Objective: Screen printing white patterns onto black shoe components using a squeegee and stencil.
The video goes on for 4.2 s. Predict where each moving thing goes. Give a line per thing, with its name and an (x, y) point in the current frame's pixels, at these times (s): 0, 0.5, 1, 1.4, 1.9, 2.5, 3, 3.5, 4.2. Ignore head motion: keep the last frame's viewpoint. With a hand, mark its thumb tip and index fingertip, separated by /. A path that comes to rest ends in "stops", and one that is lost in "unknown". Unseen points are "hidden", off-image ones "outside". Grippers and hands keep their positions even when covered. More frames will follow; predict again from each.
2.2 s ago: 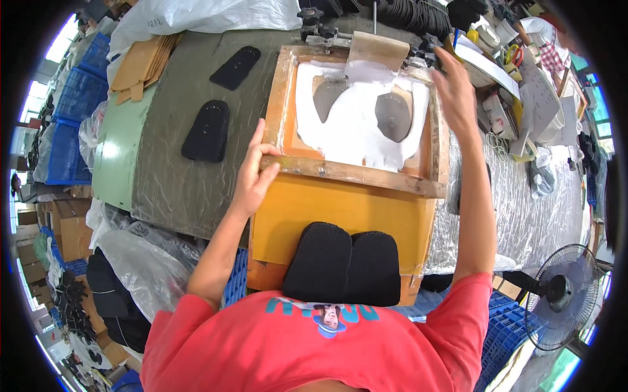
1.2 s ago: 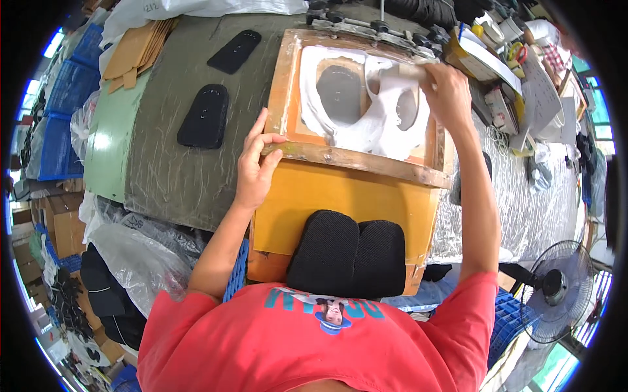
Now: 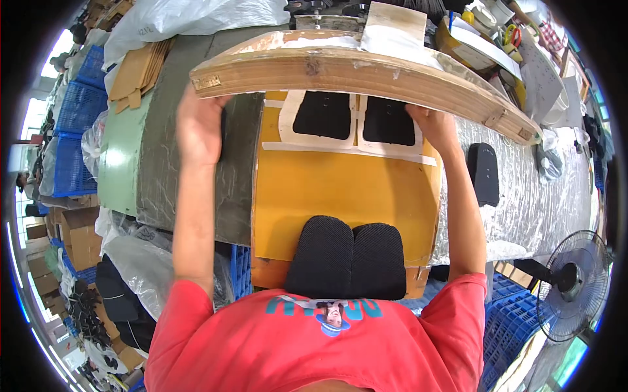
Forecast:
wooden screen printing frame: (358, 67) (372, 59) stops
black shoe piece: (228, 68) (228, 68) (228, 68) (228, 68) (228, 68) (235, 58) (206, 128) (218, 121) (205, 130)
black shoe piece: (323, 115) (325, 112) (254, 116) (183, 138) (223, 126) (234, 122) hidden hidden hidden
black shoe piece: (389, 122) (447, 140) (483, 172) (488, 167) (483, 173) stops
left hand: (190, 87)/(211, 69) (303, 102)/(304, 89) (232, 104)/(230, 89) (168, 146)/(167, 134) (196, 126)/(203, 116) (223, 64)/(218, 57) (196, 130)/(191, 115) (213, 129)/(204, 112) (217, 254)/(212, 247)
right hand: (409, 109)/(412, 97) (463, 130)/(466, 124) (496, 172)/(502, 159) (479, 183)/(507, 165) (463, 170)/(481, 140) (378, 256)/(383, 223) (378, 250)/(379, 217) (373, 247)/(376, 213) (386, 246)/(384, 214)

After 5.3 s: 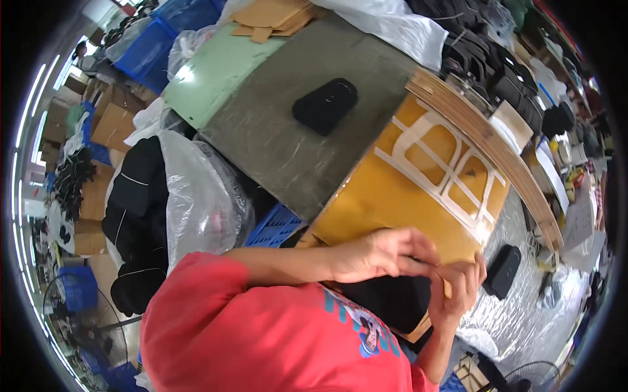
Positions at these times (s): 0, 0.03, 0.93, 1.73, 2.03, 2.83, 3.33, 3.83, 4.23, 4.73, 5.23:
wooden screen printing frame: (491, 142) (491, 142) (491, 142) (491, 142) (491, 142) (491, 142) (491, 142) (491, 142) (491, 142) (491, 142) (483, 156)
black shoe piece: hidden hidden (404, 292) (466, 195) (460, 187) (459, 182) (460, 185) (459, 185) (459, 184) (463, 188) hidden
black shoe piece: hidden hidden (362, 265) (366, 261) (362, 266) (412, 155) (424, 160) (427, 159) stops
left hand: (394, 272)/(429, 246) (396, 280)/(434, 257) (366, 251)/(395, 232) (364, 250)/(377, 252) (368, 242)/(391, 241) (410, 134)/(419, 129) (433, 160)/(440, 137) (433, 160)/(442, 138) (433, 163)/(440, 137) (418, 122)/(418, 109) (375, 129)/(394, 128)
right hand: (433, 269)/(440, 269) (437, 275)/(444, 276) (413, 291)/(433, 268) (483, 183)/(490, 177) (461, 173)/(471, 163) (446, 175)/(467, 157) (439, 186)/(465, 163) (450, 182)/(470, 164) (447, 182)/(471, 163) (462, 188)/(474, 176) (537, 214)/(541, 206)

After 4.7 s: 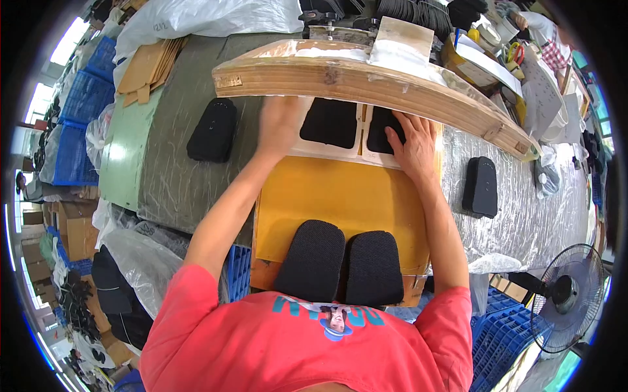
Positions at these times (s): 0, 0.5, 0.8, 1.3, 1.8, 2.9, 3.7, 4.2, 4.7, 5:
wooden screen printing frame: (381, 76) (355, 108) (356, 116) (355, 114) (353, 111) (339, 72) (368, 79) stops
wooden squeegee: (402, 45) (402, 45) (389, 62) (387, 91) (335, 71) (368, 37) stops
black shoe piece: (389, 131) hidden hidden hidden hidden (384, 130) (490, 173) (476, 177) (480, 185) (481, 186)
black shoe piece: (330, 122) (330, 122) (330, 122) (330, 122) (330, 122) (330, 122) (329, 120) (197, 135) (195, 134) (212, 131)
left hand: (299, 95)/(296, 81) (235, 145)/(264, 124) (277, 168)/(278, 156) (278, 166)/(279, 155) (279, 166)/(280, 155) (203, 82)/(222, 49) (303, 106)/(304, 100) (174, 133)/(172, 122) (179, 134)/(179, 124) (202, 127)/(202, 116)
right hand: (389, 131)/(396, 111) (489, 115)/(490, 104) (408, 67)/(412, 45) (417, 90)/(408, 79) (360, 74)/(357, 68) (455, 187)/(442, 177) (502, 171)/(507, 158) (492, 174)/(498, 161) (475, 168)/(486, 151) (464, 174)/(479, 150)

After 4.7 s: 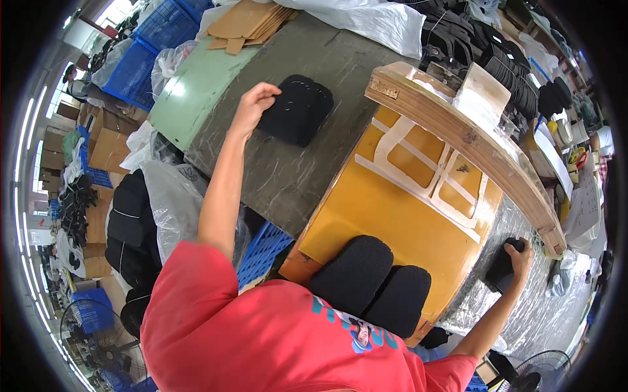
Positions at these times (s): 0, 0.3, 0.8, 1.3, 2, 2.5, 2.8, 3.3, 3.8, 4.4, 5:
wooden screen printing frame: (471, 135) (471, 135) (471, 135) (471, 135) (471, 135) (471, 135) (471, 135) (471, 135) (471, 135) (487, 148) (450, 160)
wooden squeegee: (482, 95) (482, 95) (482, 95) (482, 95) (482, 95) (482, 95) (482, 95) (482, 95) (482, 95) (482, 95) (460, 136)
black shoe piece: (289, 108) (305, 113) (301, 115) (310, 113) stops
black shoe piece: (397, 299) (397, 299) (394, 297) (449, 219) (445, 183) (446, 180) (446, 184) (446, 184) (450, 184) (458, 185) hidden
black shoe piece: (351, 273) (351, 273) (351, 273) (351, 273) (354, 272) (382, 190) (407, 156) (410, 160) (413, 161) (432, 160) hidden
left hand: (271, 100)/(276, 91) (295, 103)/(300, 94) (326, 110)/(330, 94) (353, 173)/(365, 155) (352, 258)/(369, 252) (386, 167)/(399, 152) (414, 126)/(414, 117) (422, 159)/(433, 139) (423, 156)/(430, 141) (355, 71)/(384, 58) (357, 172)/(362, 166)
right hand: (508, 248)/(522, 237) (502, 249)/(521, 234) (406, 299)/(427, 269) (476, 210)/(482, 204) (447, 171)/(465, 160) (439, 176)/(463, 152) (430, 188)/(461, 155) (441, 177)/(459, 161) (437, 183)/(464, 159) (515, 210)/(523, 205) (469, 143)/(470, 133)

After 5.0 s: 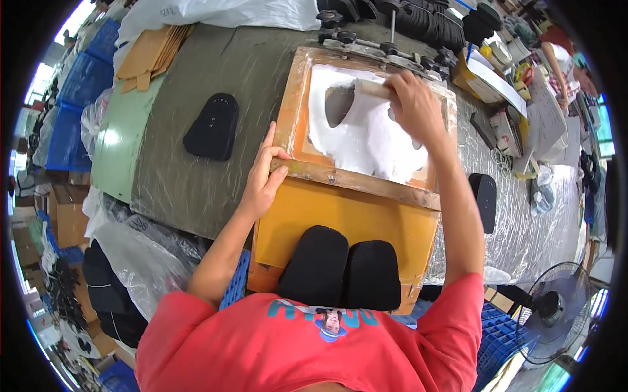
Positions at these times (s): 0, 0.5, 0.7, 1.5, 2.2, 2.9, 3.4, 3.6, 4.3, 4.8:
wooden screen printing frame: (368, 122) (363, 121) (361, 124) (381, 127) (387, 92) stops
wooden squeegee: (377, 92) (345, 103) (399, 130) (413, 54) stops
black shoe piece: hidden hidden hidden hidden (399, 147) (477, 197) (480, 196) (477, 196) (480, 201) (480, 201)
black shoe piece: hidden hidden hidden hidden (340, 133) (304, 124) (182, 134) (214, 128) (211, 132) (210, 130)
black shoe piece: hidden hidden hidden hidden hidden hidden (380, 271) (380, 271) (370, 262) (380, 228)
left hand: (281, 168)/(284, 160) (280, 169)/(283, 161) (279, 170)/(283, 161) (253, 146)/(263, 135) (305, 112)/(303, 106) (276, 116)/(278, 106) (169, 139)/(168, 127) (195, 122)/(202, 113) (237, 119)/(233, 101) (300, 236)/(306, 209)
right hand: (390, 96)/(388, 85) (365, 108)/(358, 100) (422, 131)/(415, 121) (442, 73)/(439, 59) (415, 137)/(421, 123) (492, 202)/(497, 189) (472, 206)/(498, 187) (473, 205)/(502, 187) (376, 271)/(380, 239) (402, 207)/(401, 195)

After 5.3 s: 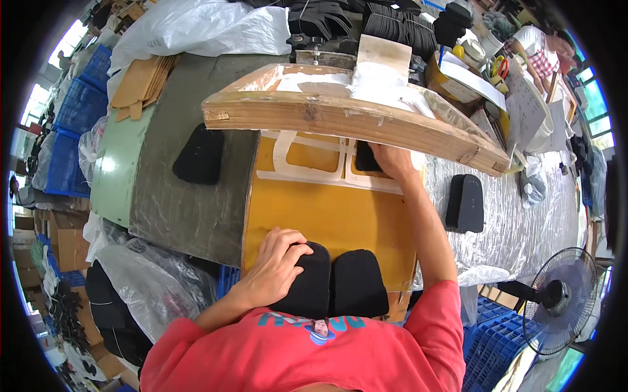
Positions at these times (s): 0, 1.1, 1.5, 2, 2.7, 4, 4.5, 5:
wooden screen printing frame: (355, 110) (355, 110) (355, 110) (355, 110) (355, 110) (342, 137) (341, 137) (345, 107)
wooden squeegee: (382, 63) (382, 63) (382, 63) (382, 63) (382, 63) (324, 96) (360, 101) (369, 63)
black shoe piece: (304, 279) (288, 194) (319, 149) stops
left hand: (299, 269)/(309, 246) (275, 177)/(277, 164) (323, 126)/(323, 115) (328, 140)/(328, 126) (276, 113)/(276, 105) (266, 187)/(267, 183) (267, 188)/(269, 182) (215, 106)/(234, 82)
right hand: (372, 133)/(375, 118) (350, 168)/(369, 125) (350, 169)/(370, 128) (353, 160)/(368, 130) (391, 143)/(398, 128) (339, 109)/(344, 103) (381, 105)/(380, 93) (425, 244)/(416, 230)

